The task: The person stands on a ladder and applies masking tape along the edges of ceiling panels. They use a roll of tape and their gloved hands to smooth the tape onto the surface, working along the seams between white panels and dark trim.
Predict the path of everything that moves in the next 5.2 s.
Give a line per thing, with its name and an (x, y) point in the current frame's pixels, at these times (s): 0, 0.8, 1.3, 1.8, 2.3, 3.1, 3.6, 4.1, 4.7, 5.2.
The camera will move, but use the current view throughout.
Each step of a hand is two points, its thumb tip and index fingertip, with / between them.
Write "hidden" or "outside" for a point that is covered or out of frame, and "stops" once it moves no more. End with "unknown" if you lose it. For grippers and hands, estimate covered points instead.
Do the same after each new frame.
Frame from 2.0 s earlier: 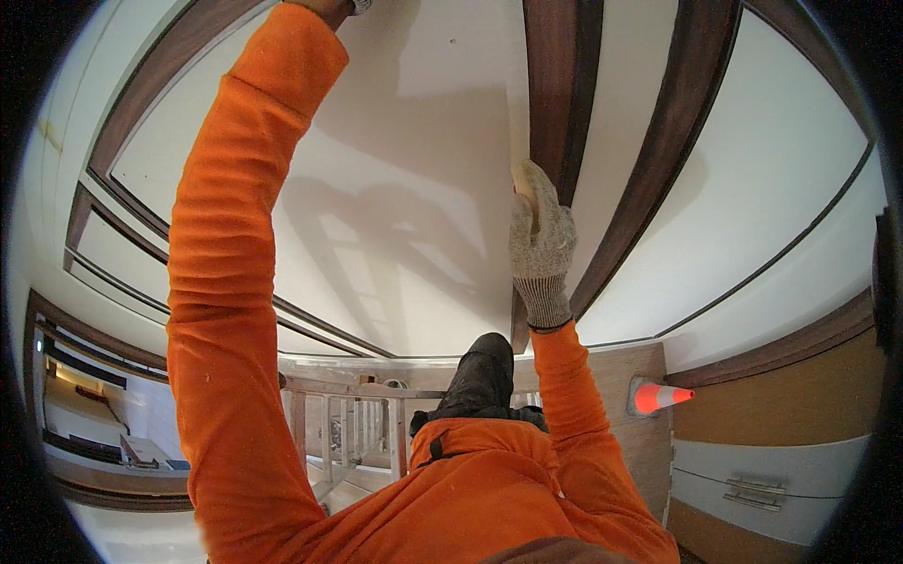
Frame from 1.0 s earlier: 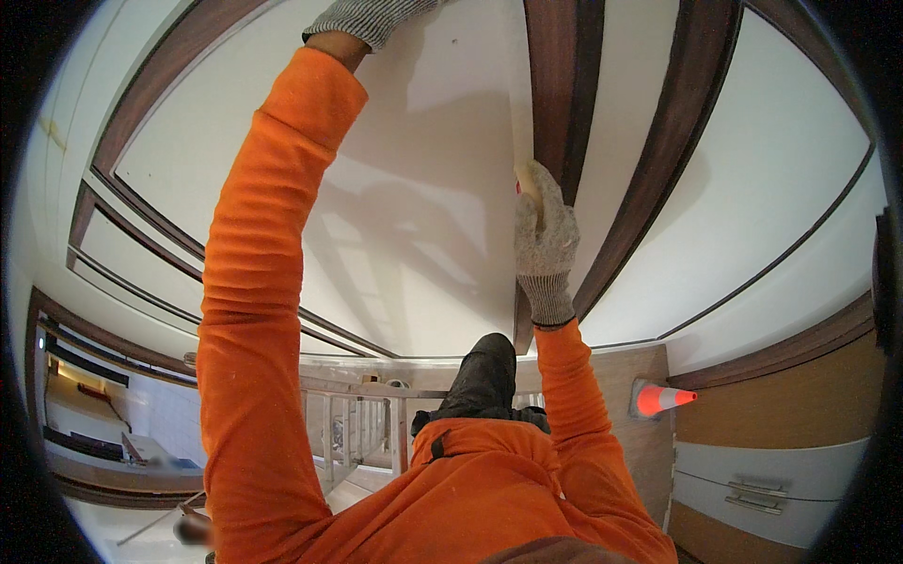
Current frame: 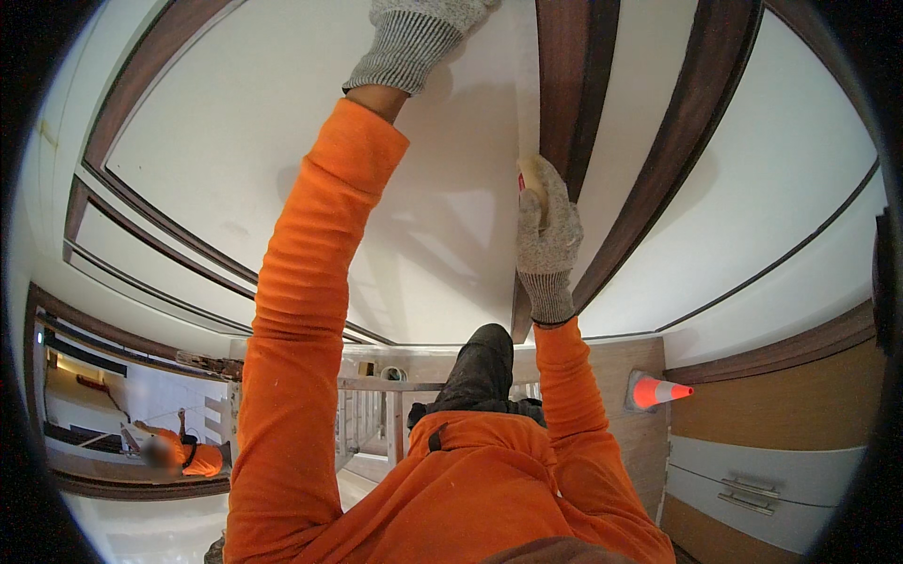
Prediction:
left hand: outside (538, 4)/outside (532, 17)/outside (530, 28)/outside (534, 45)/outside unknown
right hand: (526, 195)/(540, 165) (528, 199)/(540, 168) (527, 199)/(540, 169) (526, 198)/(540, 169) (525, 198)/(537, 168) (523, 203)/(536, 172) (525, 198)/(537, 168) (529, 219)/(553, 197) (533, 204)/(544, 173) (527, 200)/(548, 171)

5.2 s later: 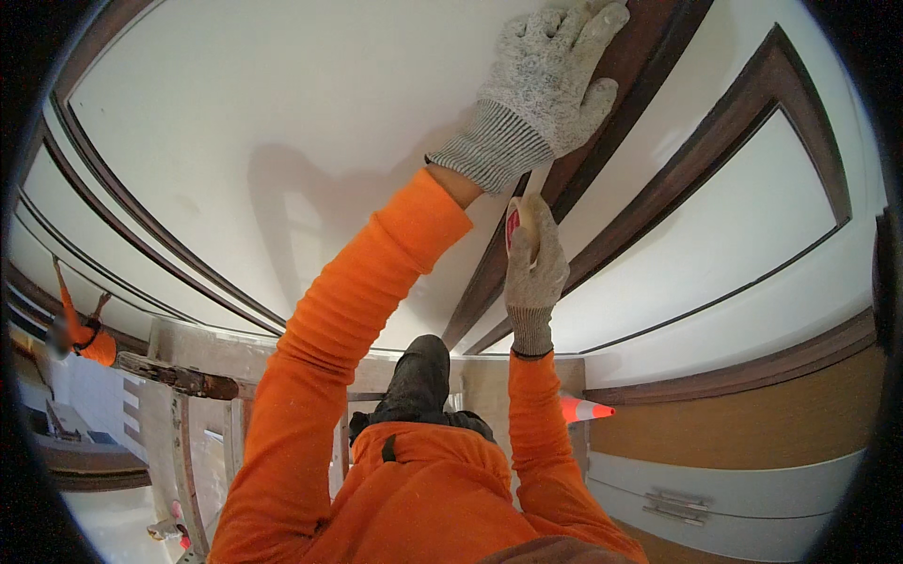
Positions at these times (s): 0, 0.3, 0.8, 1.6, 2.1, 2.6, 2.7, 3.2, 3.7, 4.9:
roll of masking tape: (522, 224) (522, 227) (536, 245) (523, 229) (521, 222) (517, 219) (517, 220) (510, 222) (507, 233) (502, 237)
left hand: (605, 86)/(614, 6) (583, 126)/(595, 59) (570, 165)/(570, 95) (578, 57)/(614, 22) (578, 89)/(618, 55) (573, 104)/(614, 50) (573, 105)/(615, 50) (565, 99)/(611, 48) (573, 104)/(621, 34) (557, 118)/(587, 30)
right hand: (519, 230)/(538, 202) (521, 233)/(540, 205) (522, 238)/(547, 219) (526, 235)/(539, 207) (511, 238)/(532, 207) (506, 228)/(526, 201) (506, 228)/(526, 203) (502, 242)/(516, 221) (500, 251)/(519, 224) (494, 252)/(510, 227)

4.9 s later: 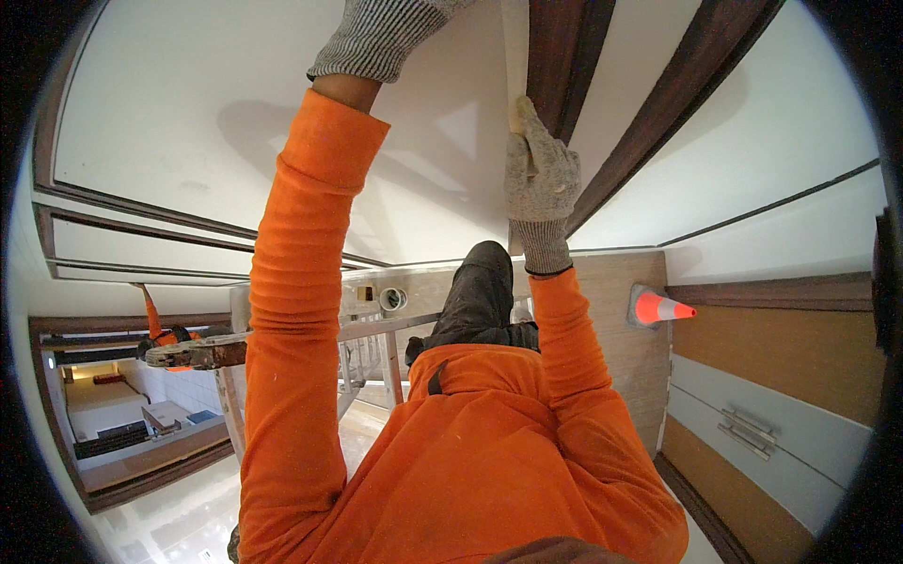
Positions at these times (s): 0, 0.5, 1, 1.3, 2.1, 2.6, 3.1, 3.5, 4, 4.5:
roll of masking tape: (518, 120) (515, 131) (519, 141) (521, 145) (519, 148) (520, 150) (519, 154) (520, 159) stops
right hand: (513, 140)/(525, 107) (512, 151)/(525, 122) (514, 160)/(528, 128) (513, 163)/(528, 130) (512, 166)/(525, 135) (513, 169)/(524, 140) (512, 173)/(522, 153) (513, 177)/(521, 162) stops

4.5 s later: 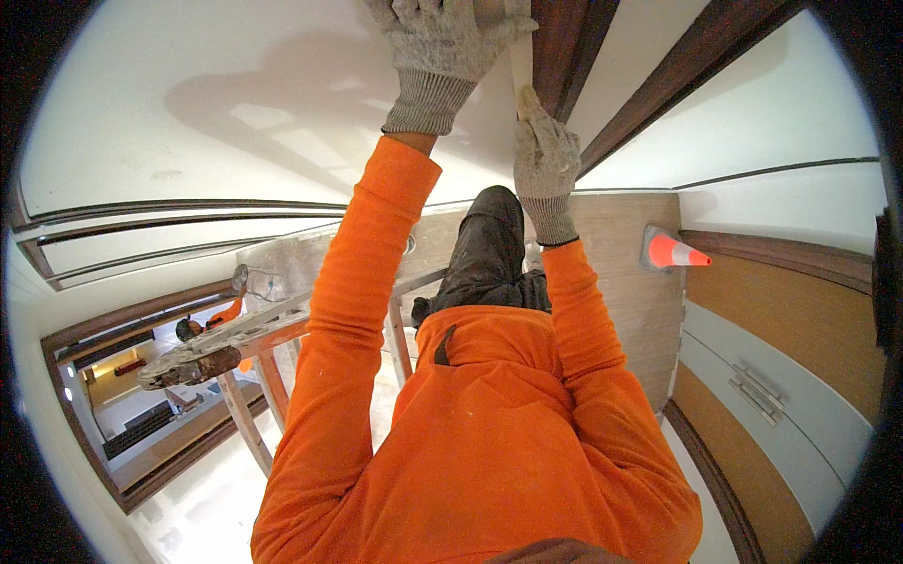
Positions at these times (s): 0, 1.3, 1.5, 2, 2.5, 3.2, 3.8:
roll of masking tape: (526, 106) (523, 118) (521, 120) (523, 122) (523, 125) (527, 129) (530, 151)
left hand: (533, 23)/outside (527, 53)/outside (523, 57)/outside (525, 64)/(450, 2) unknown
right hand: (521, 127)/(530, 101) (519, 137)/(525, 110) (517, 139)/(523, 114) (520, 141)/(526, 118) (518, 142)/(523, 116) (522, 146)/(527, 124) (523, 145)/(530, 137)

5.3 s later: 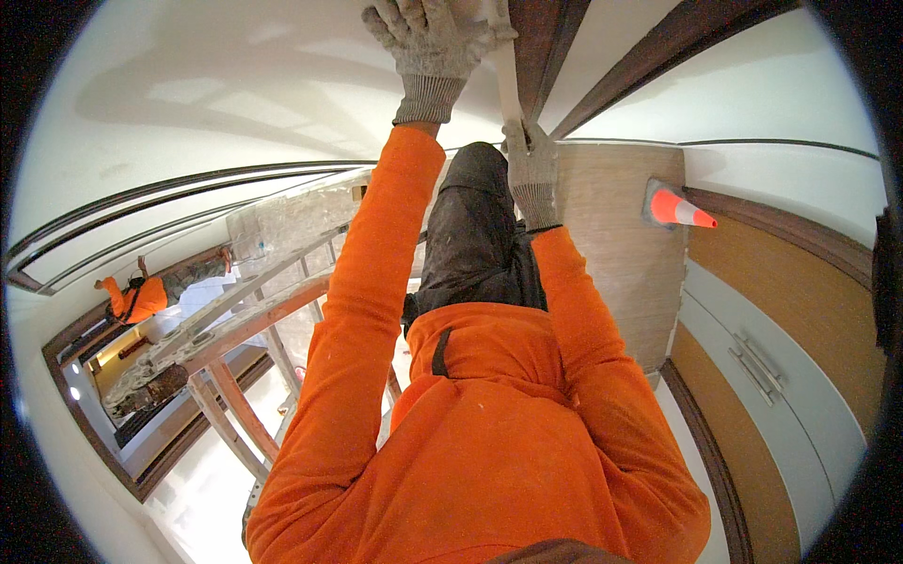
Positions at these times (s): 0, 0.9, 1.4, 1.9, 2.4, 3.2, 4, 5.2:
roll of masking tape: (518, 137) (521, 107) (517, 102) (519, 102) (519, 103) (518, 100) (514, 99) (501, 109)
left hand: (512, 32)/outside (516, 25)/outside (519, 28)/outside outside (521, 9)/outside (517, 40)/(435, 0) (510, 52)/(451, 25) (419, 313)/(383, 301)
right hand: (508, 127)/(513, 130) (516, 100)/(522, 88) (513, 93)/(512, 99) (511, 92)/(508, 107) (516, 93)/(512, 105) (516, 90)/(514, 105) (511, 83)/(505, 107) (355, 201)/(357, 191)

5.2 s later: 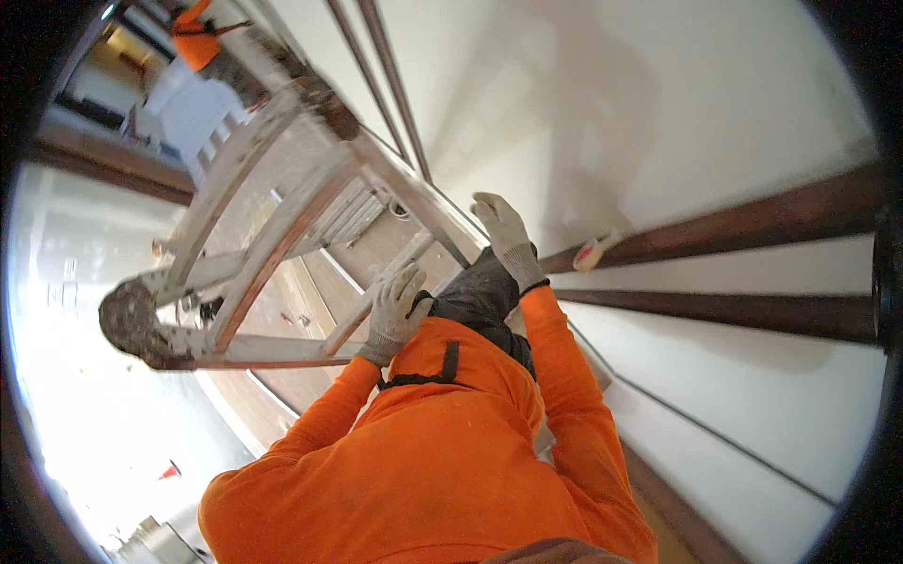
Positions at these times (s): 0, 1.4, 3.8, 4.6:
left hand: (428, 303)/(421, 272) (389, 290)/(360, 299) unknown
right hand: (484, 206)/(481, 201) (420, 165)/(391, 170) (501, 263)/(490, 252) (555, 410)/(556, 409)

